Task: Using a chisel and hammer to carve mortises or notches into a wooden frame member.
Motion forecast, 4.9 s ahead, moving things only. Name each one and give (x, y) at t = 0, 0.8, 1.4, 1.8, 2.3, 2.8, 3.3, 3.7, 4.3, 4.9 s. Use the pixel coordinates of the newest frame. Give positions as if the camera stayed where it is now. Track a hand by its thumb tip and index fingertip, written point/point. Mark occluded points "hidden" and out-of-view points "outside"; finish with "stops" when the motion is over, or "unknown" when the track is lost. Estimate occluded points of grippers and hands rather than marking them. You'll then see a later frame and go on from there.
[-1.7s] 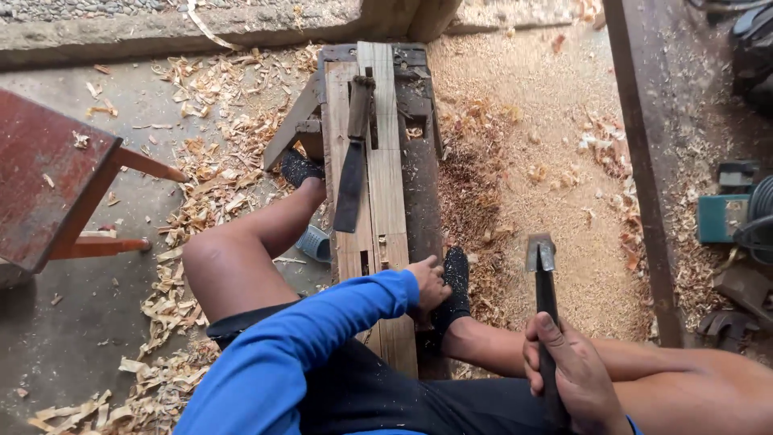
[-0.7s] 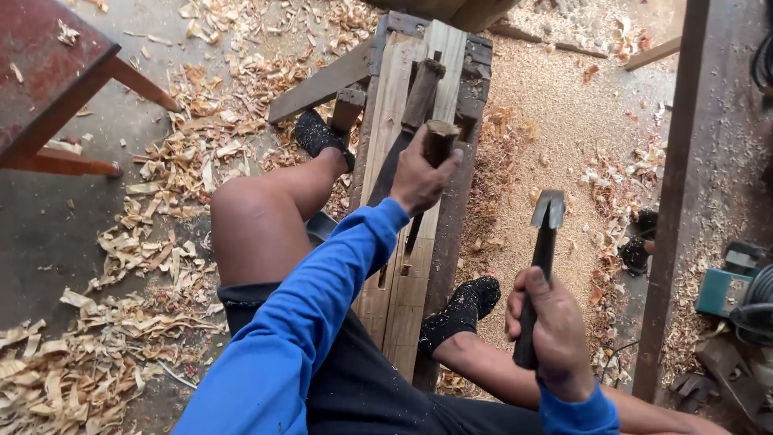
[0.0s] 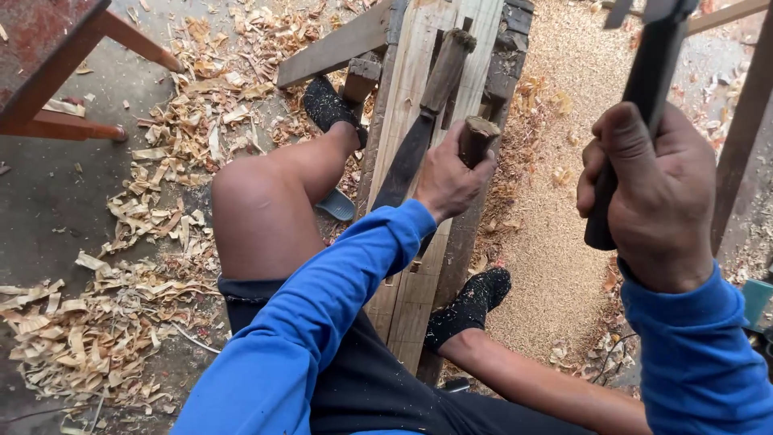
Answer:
claw hammer: (644, 97) (514, 157) (638, 235) (631, 405) (578, 427) (516, 411) (478, 352) (481, 359) (500, 390) (500, 401)
narrow-bladed chisel: (459, 175) (451, 181) (508, 365) (414, 266) (540, 255) (502, 183) (487, 223) (477, 249) stops
wide-bladed chisel: (426, 118) (426, 118) (426, 118) (426, 118) (426, 118) (426, 118) (426, 118) (459, 101) (493, 135) (503, 174)
left hand: (492, 150)/(480, 123) (483, 155)/(466, 128) (522, 389)/(559, 364) (432, 309)/(438, 297) (582, 287)/(598, 261) (517, 216)/(508, 176) (481, 248)/(493, 205) (484, 129)/(461, 73) (550, 173)/(528, 168) (557, 216)/(536, 199)
right hand: (627, 117)/(602, 140) (515, 161)/(539, 190) (629, 253)/(615, 272) (630, 415)/(597, 415) outside (510, 429)/(488, 424) (468, 370)/(455, 377) (475, 378)/(460, 384) (499, 407)/(474, 408) (500, 417)/(475, 417)

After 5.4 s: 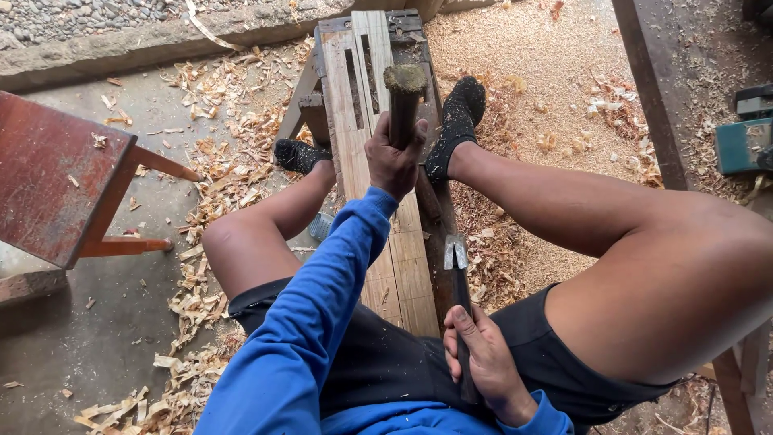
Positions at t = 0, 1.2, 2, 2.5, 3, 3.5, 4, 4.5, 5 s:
claw hammer: (461, 300) (460, 297) (461, 295) (527, 214) (465, 162) (469, 149) (745, 107) (485, 189) (463, 192)
wide-bladed chisel: (402, 121) (410, 120) (414, 122) (420, 147) (411, 156) (414, 140) (411, 125) (408, 155) (403, 169)
left hand: (425, 123)/(411, 122) (433, 124)/(418, 125) (438, 126)/(423, 123) (441, 147)/(428, 137) (438, 160)/(422, 145) (443, 138)/(432, 122) (442, 124)/(434, 113) (438, 162)/(427, 137) (435, 168)/(426, 140)
right hand: (460, 310)/(447, 324) (461, 310)/(447, 324) (462, 308)/(448, 323) (515, 245)/(499, 253) (452, 194)/(461, 194) (462, 177)/(474, 168) (699, 154)/(653, 147) (493, 224)/(505, 219) (472, 217)/(478, 210)

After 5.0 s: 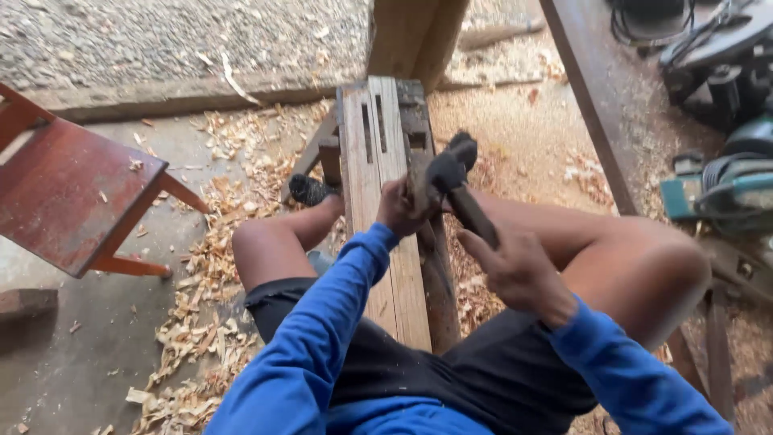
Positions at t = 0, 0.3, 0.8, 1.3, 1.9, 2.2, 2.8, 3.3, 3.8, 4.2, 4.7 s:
claw hammer: (465, 208) (676, 190) (515, 267) (499, 274) (512, 247) (677, 194) (743, 178) (515, 279) (501, 279) (496, 277) (496, 254)
wide-bladed chisel: (411, 196) (418, 189) (419, 133) (425, 187) (428, 194) (417, 191) (417, 188) (409, 166) (422, 184) (428, 189) (440, 203)
left hand: (439, 194)/(432, 171) (440, 191)/(433, 172) (445, 124)/(432, 119) (449, 189)/(443, 177) (448, 197)/(440, 179) (438, 194)/(432, 182) (435, 191)/(431, 177) (430, 153)/(422, 149) (445, 186)/(438, 177) (446, 195)/(441, 184) (457, 211)/(453, 191)
right hand: (472, 228)/(477, 225) (634, 194)/(610, 187) (502, 285)/(490, 298) (493, 291)/(482, 311) (510, 266)/(497, 281) (681, 188)/(613, 202) (498, 227)/(504, 211) (506, 291)/(496, 308) (495, 301)/(486, 318) (490, 297)/(481, 315) (491, 275)/(478, 291)

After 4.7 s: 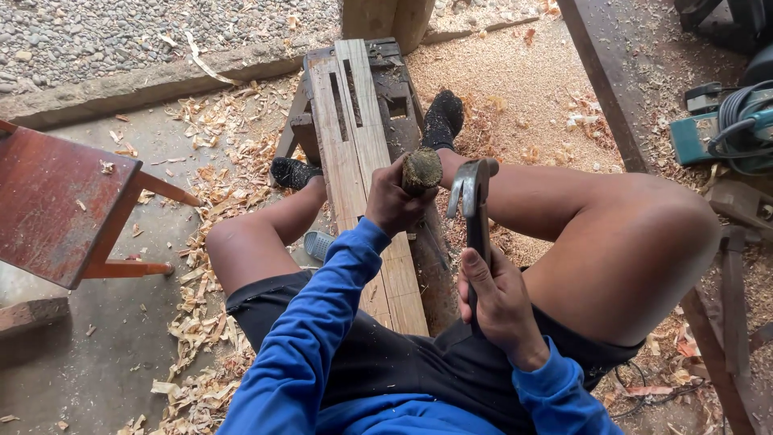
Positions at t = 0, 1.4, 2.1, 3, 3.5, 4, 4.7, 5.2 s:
claw hammer: (476, 230) (440, 229) (498, 235) (494, 234) (490, 232) (490, 229) stops
wide-bladed chisel: (417, 179) (396, 207) (336, 150) (355, 198) stops
left hand: (436, 186)/(429, 165) (410, 198)/(407, 181) (359, 146)/(351, 130) (392, 190)/(369, 184) (398, 194)/(383, 193) (399, 193)/(381, 192) (396, 190)/(381, 191) (398, 187)/(379, 185)
right hand: (471, 253)/(462, 270) (435, 257)/(447, 246) (493, 258)/(479, 277) (493, 255)/(477, 275) (488, 253)/(473, 273) (488, 250)/(474, 270) stops

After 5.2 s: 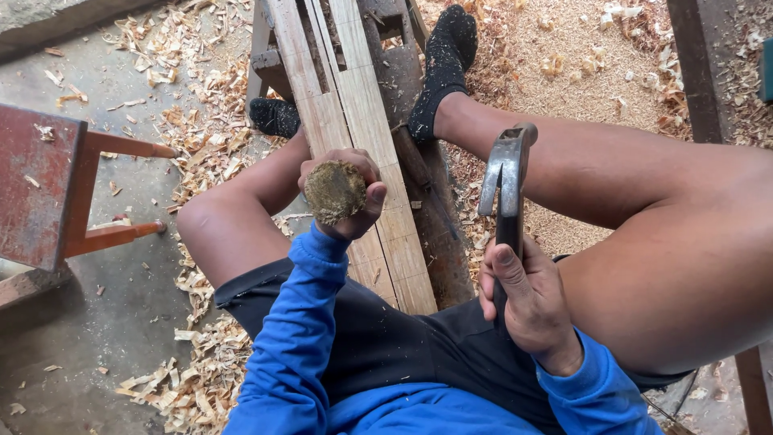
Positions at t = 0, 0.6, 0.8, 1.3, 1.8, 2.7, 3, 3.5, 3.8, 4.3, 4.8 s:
claw hammer: (508, 215) (634, 159) (482, 149) outside outside (515, 215) (516, 209) (499, 210) (486, 217) (476, 216) (551, 194)
wide-bladed chisel: (338, 196) (382, 151) (383, 154) (379, 156) (383, 145) (362, 191) (359, 184) (335, 191) (325, 178) (353, 186) (367, 178)
left hand: (388, 177)/(365, 171) (414, 161)/(405, 142) (414, 164)/(402, 143) (409, 161)/(402, 144) (409, 155)/(403, 129) (396, 185)/(383, 179) (396, 181)/(369, 168) (374, 184)/(362, 181) (357, 168)/(352, 167) (390, 179)/(358, 165) (400, 177)/(392, 179)
right hand: (506, 250)/(489, 265) (558, 274)/(536, 217) (456, 237)/(467, 211) (670, 285)/(625, 196) outside/(751, 178) (509, 243)/(492, 255) (510, 239)/(494, 254) (492, 243)/(480, 252) (481, 250)/(474, 260) (471, 252)/(467, 261) (494, 303)/(475, 260)

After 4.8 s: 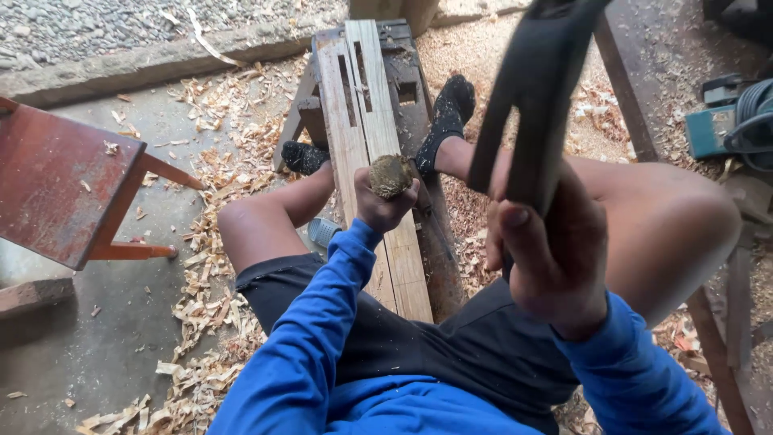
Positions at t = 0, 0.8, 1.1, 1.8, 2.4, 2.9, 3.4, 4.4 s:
claw hammer: (537, 133) (471, 193) (471, 198) (453, 184) (416, 185) (445, 184) (451, 195) (508, 204)
wide-bladed chisel: (388, 182) (347, 213) (349, 236) (355, 180) (372, 186) (397, 179) (402, 186) (324, 199)
left hand: (415, 184)/(408, 186) (374, 209)/(369, 207) (382, 228)/(375, 223) (384, 179)/(380, 172) (403, 183)/(393, 157) (418, 188)/(415, 174) (423, 186)/(419, 173) (312, 186)/(308, 177)
right hand: (501, 206)/(485, 197) (467, 239)/(463, 235) (462, 239)/(463, 248) (447, 228)/(445, 227) (417, 222)/(440, 207) (446, 215)/(462, 208) (449, 223)/(463, 209) (498, 223)/(490, 239)

